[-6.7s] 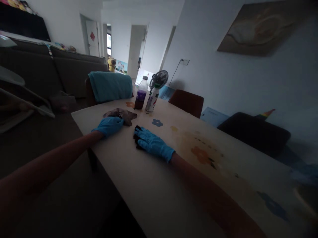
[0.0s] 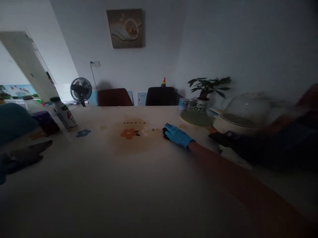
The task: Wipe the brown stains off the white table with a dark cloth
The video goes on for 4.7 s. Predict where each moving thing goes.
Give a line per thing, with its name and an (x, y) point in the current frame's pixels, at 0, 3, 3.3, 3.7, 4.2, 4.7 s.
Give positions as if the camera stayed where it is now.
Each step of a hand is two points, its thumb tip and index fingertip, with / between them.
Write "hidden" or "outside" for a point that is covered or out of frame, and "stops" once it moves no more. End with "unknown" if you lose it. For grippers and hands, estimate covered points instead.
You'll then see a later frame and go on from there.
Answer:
small black wiping cloth: (165, 133) (159, 139) (163, 149) (155, 136) (152, 122) (154, 129)
right hand: (164, 133)/(161, 128) (157, 137)/(156, 132) (160, 147)/(160, 139) (154, 134)/(154, 130) (151, 120)/(154, 122) unknown

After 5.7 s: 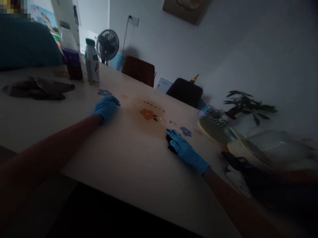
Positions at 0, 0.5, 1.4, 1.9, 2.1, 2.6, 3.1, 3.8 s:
small black wiping cloth: (171, 143) (141, 133) (120, 115) (159, 131) (164, 134) (132, 119) (110, 103) (149, 121)
left hand: (112, 107)/(118, 105) (114, 106)/(119, 103) (109, 100)/(111, 96) (110, 98)/(110, 96) (108, 98)/(109, 94) (102, 94)/(100, 88) unknown
right hand: (168, 142)/(165, 132) (138, 137)/(135, 125) (117, 115)/(118, 108) (157, 132)/(154, 122) (161, 133)/(160, 124) (127, 122)/(129, 113) (108, 100)/(112, 99) (145, 120)/(146, 113)

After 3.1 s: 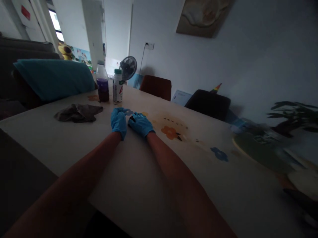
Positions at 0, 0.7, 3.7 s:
small black wiping cloth: (131, 122) (170, 139) (182, 158)
right hand: (129, 119)/(132, 118) (166, 139)/(166, 131) (182, 164)/(177, 148)

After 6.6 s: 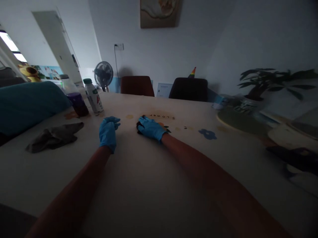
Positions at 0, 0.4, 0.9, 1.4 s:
small black wiping cloth: (139, 126) (121, 120) (134, 130) (185, 142)
right hand: (137, 126)/(137, 121) (119, 122)/(122, 116) (130, 132)/(130, 124) (181, 142)/(178, 131)

